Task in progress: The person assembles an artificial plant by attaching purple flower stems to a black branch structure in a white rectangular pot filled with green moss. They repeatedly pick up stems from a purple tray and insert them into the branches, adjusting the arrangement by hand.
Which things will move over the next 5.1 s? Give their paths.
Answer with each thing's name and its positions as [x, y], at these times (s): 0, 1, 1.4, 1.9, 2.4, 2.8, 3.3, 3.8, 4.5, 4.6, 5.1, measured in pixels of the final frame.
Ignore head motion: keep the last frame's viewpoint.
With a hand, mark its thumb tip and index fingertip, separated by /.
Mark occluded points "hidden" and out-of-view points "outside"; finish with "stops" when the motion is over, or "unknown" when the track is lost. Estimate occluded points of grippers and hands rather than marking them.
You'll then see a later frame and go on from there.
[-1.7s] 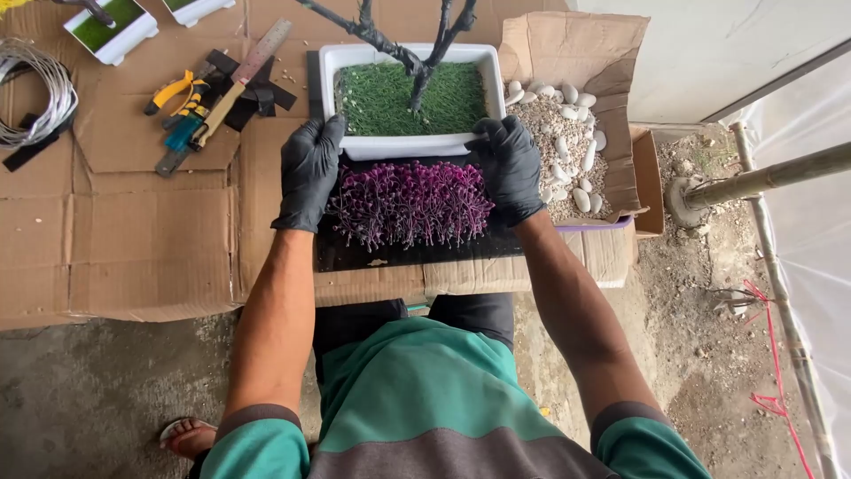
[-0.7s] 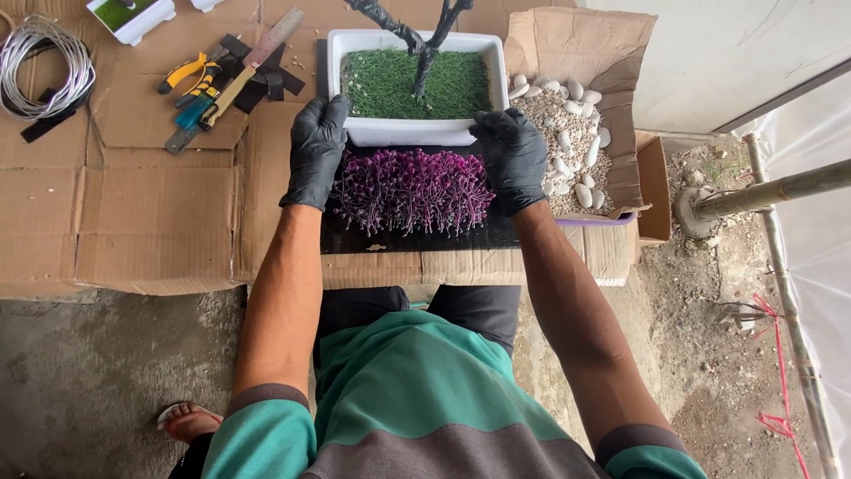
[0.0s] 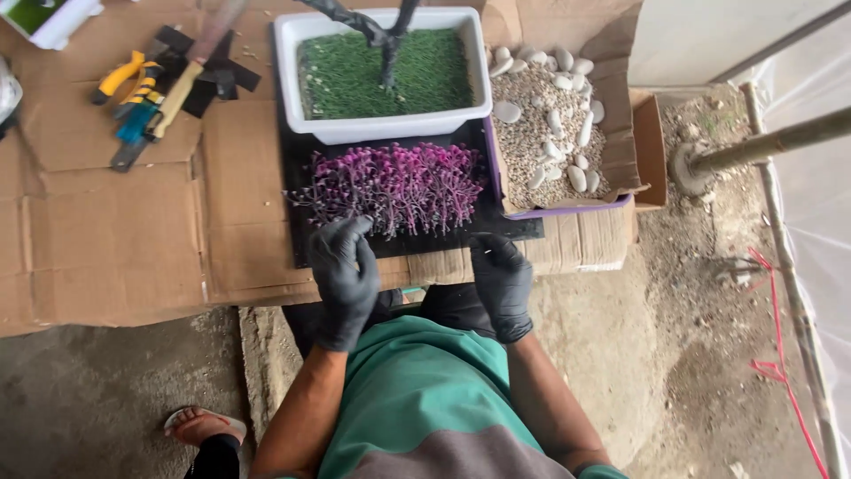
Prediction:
purple flower stem: hidden hidden hidden hidden [552, 160] [634, 216] [407, 198] [383, 167] [291, 131] [267, 125] [233, 124]
left hand: [359, 231]/[367, 217] [442, 221]/[440, 188] [439, 215]/[435, 181] [443, 214]/[436, 181] [442, 216]/[437, 181] [413, 227]/[406, 202] [437, 236]/[435, 232] [408, 201]/[412, 201] [353, 174]/[355, 170] [337, 167]/[344, 167] [309, 168]/[308, 167]
right hand: [474, 242]/[476, 237] [451, 212]/[459, 213] [468, 219]/[471, 210] [449, 214]/[457, 215] [527, 214]/[525, 226] [559, 239]/[562, 249] [425, 237]/[437, 240] [400, 225]/[407, 223] [276, 195]/[281, 170] [282, 196]/[288, 171] [335, 168]/[337, 144]

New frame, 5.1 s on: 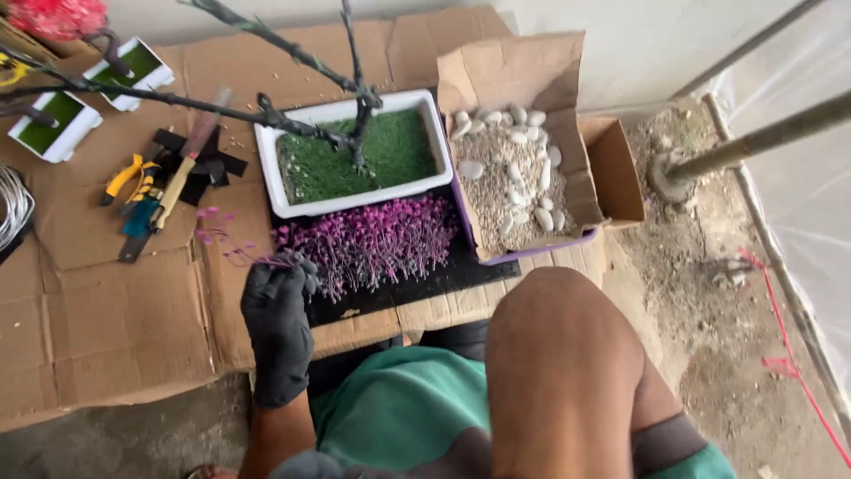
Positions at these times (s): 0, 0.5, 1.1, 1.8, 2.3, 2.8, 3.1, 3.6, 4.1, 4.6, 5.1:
purple flower stem: [233, 242] [254, 257] [285, 207] [58, 6] outside outside outside outside hidden hidden hidden
left hand: [299, 267]/[298, 267] [312, 267]/[323, 263] [332, 257]/[328, 237] [150, 54]/[174, 51] [157, 35]/outside [184, 28]/outside [189, 21]/outside [185, 16]/outside [217, 90]/[200, 97] [371, 269]/[367, 263] [377, 280]/[369, 275]
right hand: [321, 270]/[320, 251] [346, 286]/[332, 268] [345, 247]/[349, 246] [293, 72]/[295, 43] [296, 64]/[296, 55] [302, 65]/[300, 52] [302, 66]/[297, 52] [307, 80]/[306, 48] [393, 261]/[394, 251] [395, 282]/[405, 280] [398, 278]/[404, 288]

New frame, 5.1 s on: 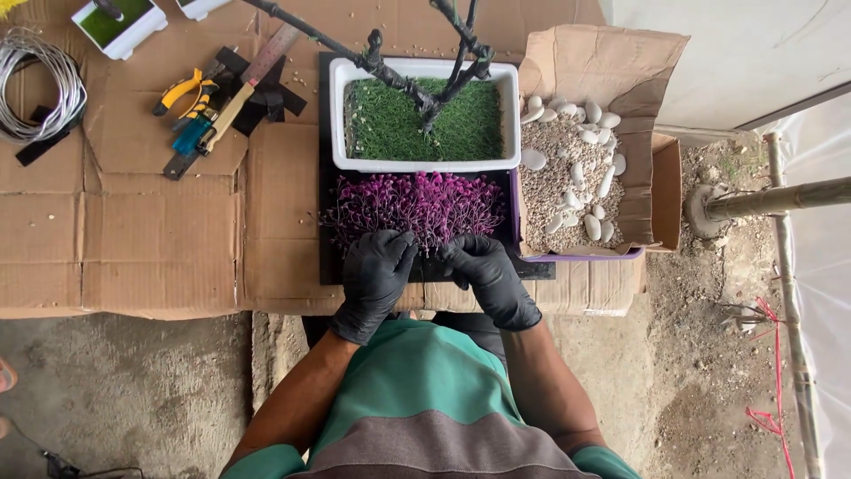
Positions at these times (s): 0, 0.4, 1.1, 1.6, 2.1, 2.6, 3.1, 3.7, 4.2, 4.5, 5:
purple flower stem: [432, 206] [473, 195] [429, 121] [378, 133] [403, 104] outside outside outside outside outside outside
left hand: [415, 245]/[408, 238] [410, 237]/[418, 233] [420, 175]/[426, 132] [431, 170]/[411, 148] [465, 157]/[438, 117] outside outside outside outside outside outside
right hand: [439, 248]/[444, 259] [449, 262]/[461, 261] [427, 198]/[445, 194] [430, 193]/[438, 182] [424, 183]/[436, 169] [504, 3]/[499, 30] outside outside outside outside outside

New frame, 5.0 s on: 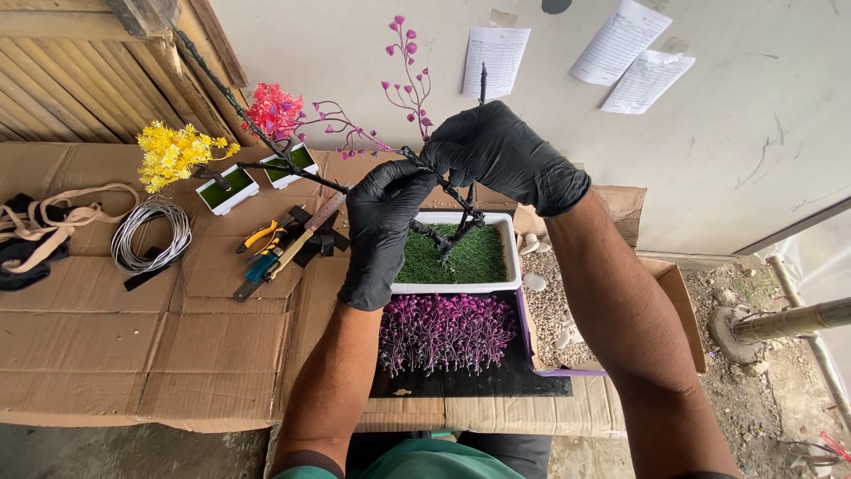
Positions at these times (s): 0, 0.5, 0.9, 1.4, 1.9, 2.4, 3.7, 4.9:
purple flower stem: [410, 80] [405, 90] [424, 91] [424, 106] stops
purple flower stem: hidden hidden hidden hidden hidden hidden [484, 305] [376, 296]
left hand: [435, 183]/[434, 185] [439, 182]/[422, 169] [433, 179]/[420, 168] [422, 185]/[411, 171] [373, 307]/[371, 300] [420, 358]/[419, 341] [433, 349]/[432, 337] [437, 311]/[429, 300]
right hand: [431, 153]/[428, 148] [424, 158]/[432, 150] [430, 162]/[434, 152] [482, 169]/[485, 157] [457, 348]/[457, 342] [445, 361]/[452, 356] [465, 330]/[469, 333] [423, 298]/[423, 299]

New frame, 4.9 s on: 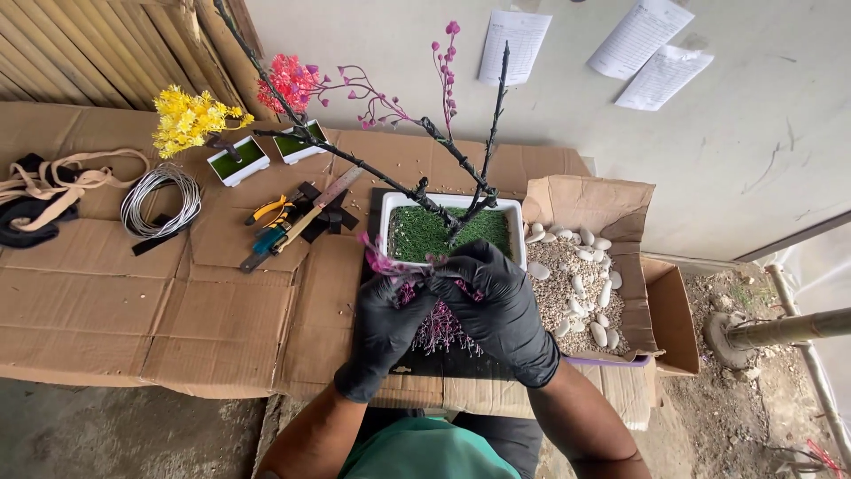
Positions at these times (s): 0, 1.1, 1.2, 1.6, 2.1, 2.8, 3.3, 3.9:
purple flower stem: [390, 263] [354, 153] [355, 154] [353, 156] [352, 160] [352, 154] [351, 147] [353, 157]
left hand: [447, 283]/[440, 271] [446, 146]/[445, 155] [445, 147]/[443, 155] [446, 148]/[444, 153] [446, 151]/[443, 155] [442, 151]/[437, 152] stops
right hand: [437, 267]/[436, 268] [455, 147]/[461, 141] [454, 149]/[460, 142] [453, 148]/[460, 144] [456, 148]/[458, 144] [452, 147]/[457, 142] stops

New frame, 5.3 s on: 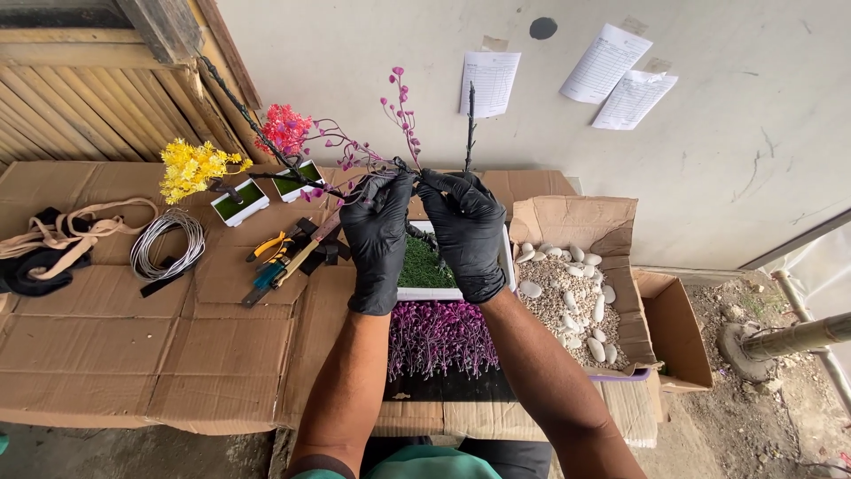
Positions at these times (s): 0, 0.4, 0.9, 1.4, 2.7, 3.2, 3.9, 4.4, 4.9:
left hand: [422, 181]/[410, 173] [419, 186]/[406, 175] [421, 188]/[405, 176] [428, 187]/[409, 174] [430, 386]/[426, 324] [455, 381]/[465, 385] [395, 365]/[392, 343] [388, 358]/[389, 349] [410, 363]/[409, 354]
right hand: [416, 182]/[426, 169] [426, 177]/[422, 172] [413, 165]/[420, 165] [415, 162]/[423, 162] [386, 442]/[377, 332] [406, 446]/[389, 355] [452, 379]/[454, 363] [477, 369]/[484, 369] [492, 368]/[503, 366]

